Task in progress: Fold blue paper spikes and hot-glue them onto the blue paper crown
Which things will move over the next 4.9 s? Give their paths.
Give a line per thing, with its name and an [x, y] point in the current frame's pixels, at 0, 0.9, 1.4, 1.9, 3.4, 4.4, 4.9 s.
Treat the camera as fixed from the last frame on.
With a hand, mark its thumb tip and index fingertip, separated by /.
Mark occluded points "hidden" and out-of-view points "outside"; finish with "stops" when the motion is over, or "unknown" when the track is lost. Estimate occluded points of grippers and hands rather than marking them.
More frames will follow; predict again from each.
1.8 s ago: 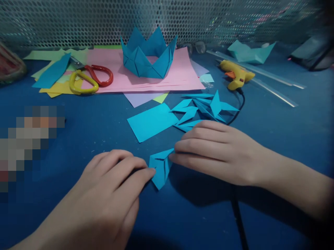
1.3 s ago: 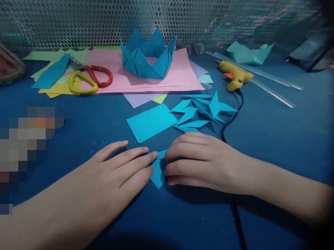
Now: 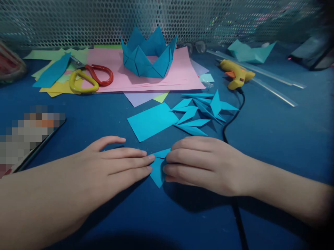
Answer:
small folded blue paper spike: [160, 166] [160, 165] [160, 164] [160, 164] [151, 164] stops
left hand: [107, 191]/[154, 176] [106, 191]/[153, 176] [122, 167]/[154, 170] unknown
right hand: [169, 176]/[168, 173] [167, 181]/[170, 178] [167, 180]/[170, 178] [166, 185]/[169, 177] [159, 170]/[166, 181] [159, 167]/[166, 179] [155, 170]/[160, 176]

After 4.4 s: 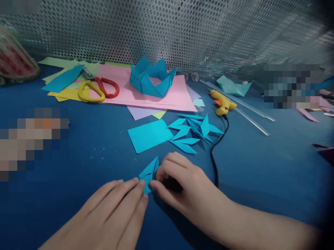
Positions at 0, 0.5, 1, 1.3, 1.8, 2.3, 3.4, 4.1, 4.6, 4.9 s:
left hand: [129, 221]/[148, 199] [131, 220]/[146, 200] [128, 220]/[146, 198] [131, 216]/[146, 197] [135, 216]/[147, 200] [131, 217]/[144, 200] [131, 212]/[146, 201] [133, 223]/[145, 207] [136, 224]/[148, 206] [140, 213]/[150, 203]
right hand: [155, 178]/[161, 190] [152, 181]/[156, 187] [165, 182]/[155, 184] [155, 200]/[150, 192] [152, 188]/[153, 185] [159, 188]/[155, 186] [148, 185]/[152, 186] [157, 188]/[156, 185] [155, 183]/[155, 182] [152, 180]/[156, 182]

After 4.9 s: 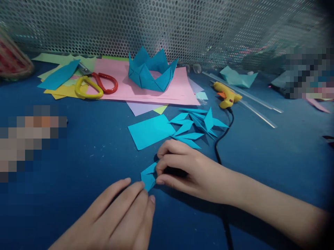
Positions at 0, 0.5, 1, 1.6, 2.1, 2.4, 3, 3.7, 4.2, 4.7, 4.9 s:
small folded blue paper spike: [150, 176] [151, 175] [151, 177] [152, 177] [149, 178] [149, 178] [151, 176] [153, 173] [156, 172] stops
left hand: [142, 213]/[153, 202] [141, 209]/[152, 195] [138, 218]/[147, 205] [137, 203]/[146, 194] [143, 191]/[144, 198] [131, 204]/[150, 192] [138, 214]/[152, 200] [142, 217]/[154, 199] [147, 214]/[161, 193] [143, 213]/[160, 190] [145, 209]/[160, 190]
right hand: [155, 179]/[159, 180] [154, 176]/[159, 179] [158, 185]/[154, 184] [159, 185]/[158, 189] [149, 185]/[152, 186] [150, 183]/[154, 187] [150, 183]/[159, 183] [159, 173]/[166, 177] [165, 171]/[158, 164] [166, 174]/[148, 159] [165, 173]/[148, 162]

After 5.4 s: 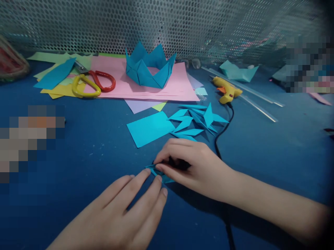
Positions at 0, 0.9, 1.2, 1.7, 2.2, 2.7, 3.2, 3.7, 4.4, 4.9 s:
small folded blue paper spike: [161, 173] [161, 175] [161, 174] [164, 173] [165, 174] [166, 173] [164, 172] [160, 168] stops
left hand: [149, 218]/[163, 197] [140, 205]/[154, 183] [143, 206]/[155, 183] [143, 202]/[155, 180] [144, 202]/[159, 183] [146, 206]/[163, 187] [149, 201]/[161, 182] [143, 196]/[156, 182] [142, 199]/[158, 188] [144, 190]/[156, 178]
right hand: [157, 164]/[157, 167] [164, 173]/[153, 171] [167, 174]/[156, 172] [170, 172]/[161, 171] [169, 171]/[165, 173] [173, 169]/[177, 173] [171, 182]/[173, 177] [167, 181]/[166, 173] [164, 173]/[165, 178] [164, 174]/[162, 178]

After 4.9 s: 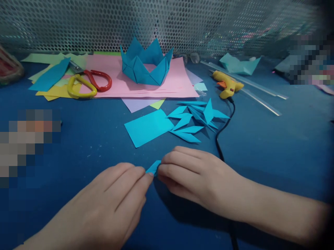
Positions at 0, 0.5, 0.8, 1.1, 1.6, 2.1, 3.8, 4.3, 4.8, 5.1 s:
small folded blue paper spike: [155, 168] [151, 181] [152, 184] [152, 185] [152, 184] [154, 185] [158, 186] [151, 189] stops
left hand: [141, 193]/[154, 180] [142, 187]/[143, 198] [141, 189]/[140, 197] [131, 187]/[138, 200] [127, 216]/[149, 198] [117, 225]/[144, 206] unknown
right hand: [161, 175]/[160, 179] [152, 185]/[154, 191] [152, 187]/[158, 193] [153, 188]/[160, 192] [154, 186]/[160, 189] [155, 186]/[167, 186] [170, 181]/[152, 177] [152, 182]/[148, 186] [154, 181]/[148, 185] [156, 182]/[151, 189]

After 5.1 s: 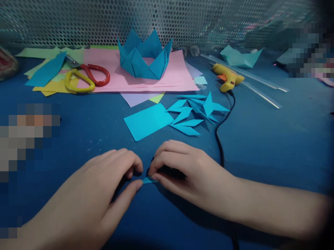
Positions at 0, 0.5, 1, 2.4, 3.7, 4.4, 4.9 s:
small folded blue paper spike: [151, 179] [151, 180] [150, 179] [149, 169] [148, 168] [148, 168] [151, 167]
left hand: [137, 176]/[139, 179] [138, 176]/[138, 187] [139, 174]/[137, 185] [140, 166]/[143, 176] [127, 174]/[139, 183] [114, 206]/[139, 179] [134, 170]/[138, 169]
right hand: [155, 172]/[151, 179] [156, 171]/[151, 182] [154, 174]/[151, 177] [154, 167]/[150, 168] [161, 170]/[164, 175] [160, 177]/[162, 177] [157, 171]/[159, 173]

